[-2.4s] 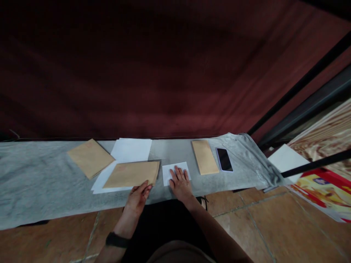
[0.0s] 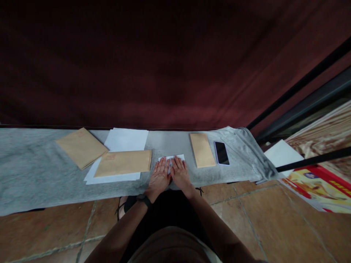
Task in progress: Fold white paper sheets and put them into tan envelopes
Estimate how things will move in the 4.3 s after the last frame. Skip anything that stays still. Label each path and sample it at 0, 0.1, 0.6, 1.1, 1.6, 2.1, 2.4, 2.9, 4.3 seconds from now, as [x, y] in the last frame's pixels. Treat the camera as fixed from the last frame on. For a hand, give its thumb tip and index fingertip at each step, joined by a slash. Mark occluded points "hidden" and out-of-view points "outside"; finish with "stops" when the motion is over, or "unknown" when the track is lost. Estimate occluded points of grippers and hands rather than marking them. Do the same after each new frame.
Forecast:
folded white paper sheet: [172, 164] [171, 164] [172, 164] [171, 165] [172, 165] [172, 165] [172, 165] [172, 164] [168, 157]
left hand: [170, 173]/[170, 161] [169, 173]/[169, 161] [172, 174]/[168, 161] [168, 177]/[165, 165] [169, 184]/[168, 170] [163, 179]/[164, 169] [159, 178]/[163, 168] [168, 172]/[171, 160] [166, 160]/[167, 157]
right hand: [171, 169]/[172, 160] [170, 169]/[171, 160] [178, 168]/[182, 158] [178, 173]/[180, 163] [177, 181]/[180, 169] [184, 178]/[184, 168] [184, 178]/[184, 168] [168, 168]/[171, 159] [182, 160]/[182, 156]

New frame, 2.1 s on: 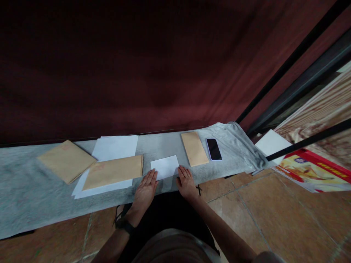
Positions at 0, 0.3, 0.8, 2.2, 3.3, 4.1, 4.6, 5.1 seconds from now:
folded white paper sheet: [165, 167] [165, 168] [164, 167] [158, 160] [165, 168] stops
left hand: [157, 183]/[157, 173] [153, 183]/[156, 172] [162, 175]/[164, 163] [157, 163]/[158, 161] [165, 176]/[168, 164] [169, 182]/[170, 170] [178, 173]/[179, 163] [172, 177]/[173, 165]
right hand: [178, 179]/[177, 169] [178, 179]/[177, 169] [161, 172]/[163, 162] [173, 161]/[172, 157] [163, 172]/[163, 162] [172, 185]/[172, 173] [177, 187]/[173, 178] [176, 187]/[173, 177]

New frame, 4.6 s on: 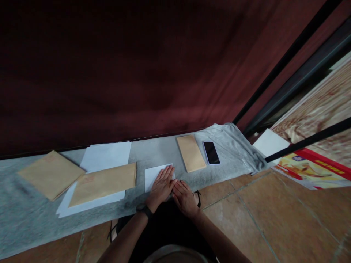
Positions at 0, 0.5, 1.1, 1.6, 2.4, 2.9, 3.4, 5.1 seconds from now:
left hand: [175, 181]/[175, 169] [168, 186]/[169, 173] [168, 194]/[169, 181] [167, 194]/[167, 180] [171, 182]/[173, 171] [169, 178]/[169, 166] [154, 185]/[148, 176] [154, 182]/[151, 173]
right hand: [174, 196]/[169, 186] [173, 197]/[169, 186] [171, 186]/[169, 174] [169, 191]/[168, 177] [172, 197]/[169, 185] [172, 197]/[170, 184] [170, 197]/[170, 184] [174, 184]/[171, 187]

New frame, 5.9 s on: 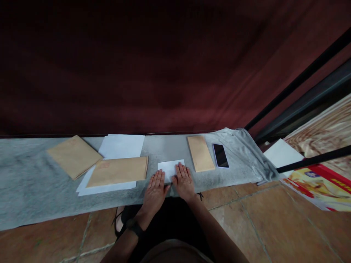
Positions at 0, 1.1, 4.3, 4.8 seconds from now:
tan envelope: [119, 171] [143, 180] [169, 224] [169, 224]
left hand: [167, 186]/[165, 174] [162, 196]/[162, 177] [158, 230]/[177, 216] [160, 232]/[178, 220]
right hand: [174, 177]/[176, 166] [167, 182]/[163, 180] unknown

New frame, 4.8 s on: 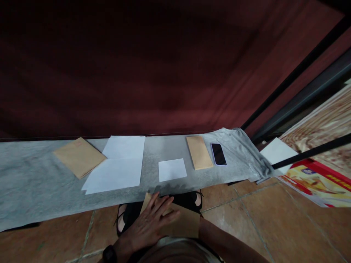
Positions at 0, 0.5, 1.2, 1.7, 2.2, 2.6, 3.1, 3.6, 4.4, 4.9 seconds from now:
folded white paper sheet: [172, 169] [172, 169] [172, 168] [178, 167] [175, 175] [174, 175] [176, 172] [178, 172] [184, 170] [183, 172]
tan envelope: [171, 218] [158, 199] [137, 188] [137, 187] [137, 187] [142, 186] [154, 182] [156, 181] [162, 169] [160, 167]
left hand: [162, 226]/[179, 213] [151, 206]/[163, 189] [139, 197]/[139, 174] [141, 197]/[139, 174] [141, 197]/[140, 175] [145, 194]/[146, 172] [157, 192]/[158, 170] [159, 191]/[159, 169] [160, 183]/[153, 166] [170, 180]/[167, 178]
right hand: [145, 212]/[150, 200] [175, 188]/[172, 189] [179, 171]/[183, 168] [189, 169]/[187, 170] [187, 174]/[187, 179] [182, 175]/[181, 181] [175, 178]/[175, 184] [178, 178]/[180, 174] [179, 175]/[178, 175] [177, 173]/[176, 174]

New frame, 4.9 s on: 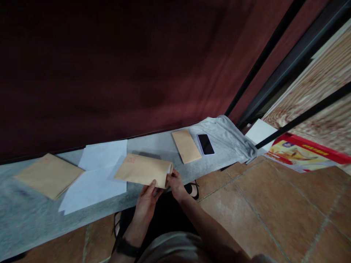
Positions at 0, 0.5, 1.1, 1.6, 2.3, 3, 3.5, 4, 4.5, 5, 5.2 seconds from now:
tan envelope: [144, 170] [145, 169] [151, 164] stops
left hand: [156, 181]/[154, 180] [155, 180]/[152, 179] [147, 175]/[143, 165] [160, 156]/[158, 148] [161, 178]/[163, 166] [158, 185]/[162, 178] [157, 185]/[161, 179] [158, 171]/[160, 166] [159, 164]/[161, 155] [152, 185]/[156, 178] [151, 183]/[156, 179]
right hand: [164, 173]/[164, 173] [164, 176]/[163, 175] [168, 173]/[166, 170] [162, 178]/[157, 173] [165, 176]/[161, 176] [153, 161]/[150, 152] [161, 173]/[154, 167] [167, 183]/[161, 178] [166, 181]/[161, 178] [165, 178]/[161, 177] [165, 178]/[160, 175]

